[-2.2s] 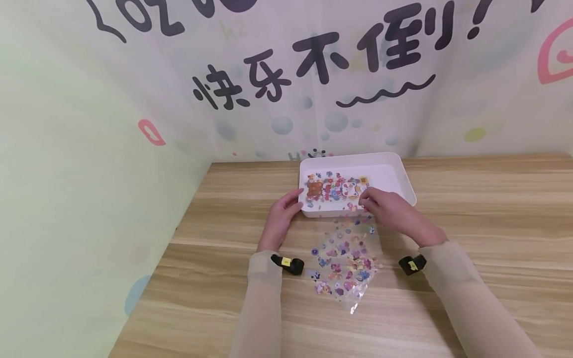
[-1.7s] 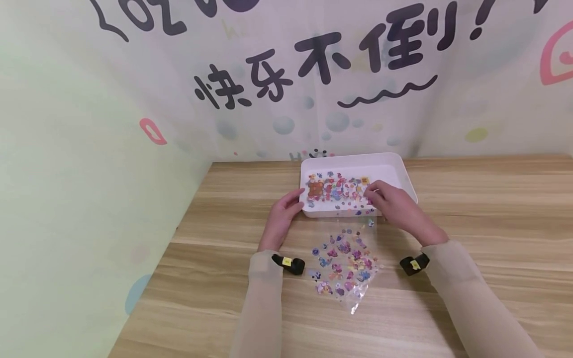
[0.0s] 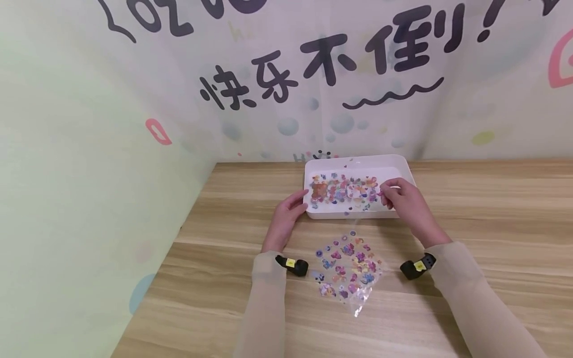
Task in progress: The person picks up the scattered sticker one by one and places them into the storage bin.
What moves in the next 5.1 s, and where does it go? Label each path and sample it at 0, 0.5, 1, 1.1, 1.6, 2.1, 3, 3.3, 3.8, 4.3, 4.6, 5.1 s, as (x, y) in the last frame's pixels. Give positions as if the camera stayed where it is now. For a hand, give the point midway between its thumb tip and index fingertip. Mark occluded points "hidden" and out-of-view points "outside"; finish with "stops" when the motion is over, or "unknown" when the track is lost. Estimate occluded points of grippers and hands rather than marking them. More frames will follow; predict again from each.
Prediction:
clear sticker sheet with small colorful stickers: (355, 192) (356, 187) (355, 185) (356, 184) (354, 182) (353, 181) (348, 179) (346, 181) (343, 181) (343, 181) (340, 181) (337, 183)
right hand: (381, 186) (380, 186) (380, 186) (379, 185) (378, 183) (375, 181) (373, 181) (369, 183) (369, 183) (367, 185) (365, 184) (362, 186)

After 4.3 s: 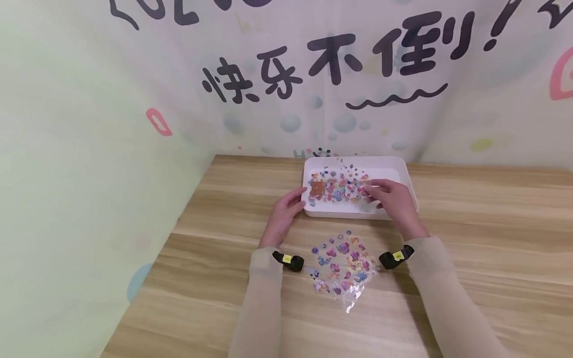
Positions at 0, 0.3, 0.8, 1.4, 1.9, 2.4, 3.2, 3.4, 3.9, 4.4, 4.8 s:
clear sticker sheet with small colorful stickers: (342, 181) (340, 181) (336, 182) (338, 183) (334, 184) (331, 186) stops
right hand: (366, 185) (365, 185) (361, 186) (363, 183) (358, 184) (352, 188) (351, 194) (348, 197) (346, 200) (347, 200) (350, 197)

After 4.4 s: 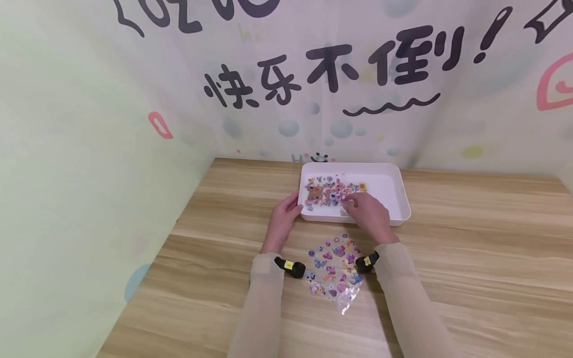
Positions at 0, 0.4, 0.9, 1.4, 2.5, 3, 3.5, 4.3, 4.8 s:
right hand: (343, 203) (347, 200) (349, 192) (351, 201) (350, 231) (345, 242) (344, 249) stops

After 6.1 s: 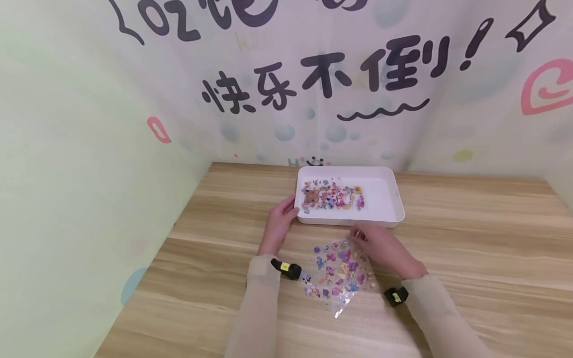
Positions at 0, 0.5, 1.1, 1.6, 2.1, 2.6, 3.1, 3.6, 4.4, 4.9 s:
clear sticker sheet with pink and blue stickers: (344, 266) (349, 261) (348, 255) (344, 248) (341, 236) (340, 224) (340, 213) (337, 208) (332, 199) (330, 193)
right hand: (349, 239) (355, 232) (357, 226) (361, 220) (364, 216) (368, 212) (368, 207) (365, 205) (360, 200) (359, 197)

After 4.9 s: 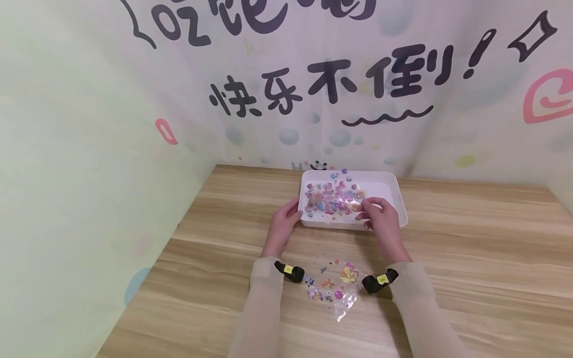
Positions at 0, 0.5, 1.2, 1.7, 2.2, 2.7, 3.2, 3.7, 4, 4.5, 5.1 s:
clear sticker sheet with pink and blue stickers: (335, 196) (334, 189) (335, 185) (329, 186) (330, 187) (328, 190) (326, 193) (325, 197) stops
right hand: (363, 200) (361, 197) (356, 196) (352, 194) (352, 194) (345, 197) (342, 199) (338, 203) stops

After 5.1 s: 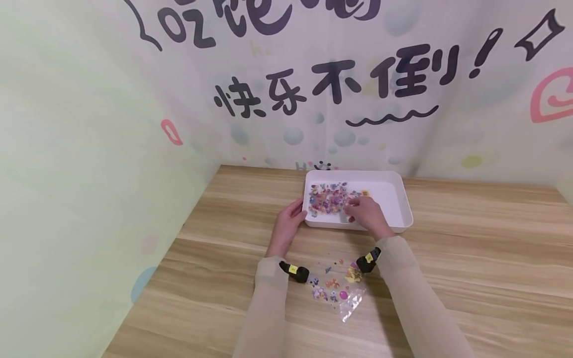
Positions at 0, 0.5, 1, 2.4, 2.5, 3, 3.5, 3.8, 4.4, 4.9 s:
right hand: (345, 207) (344, 208) (347, 204) (359, 217) (360, 219) (354, 228) (343, 238) (340, 244) (338, 255) (340, 259)

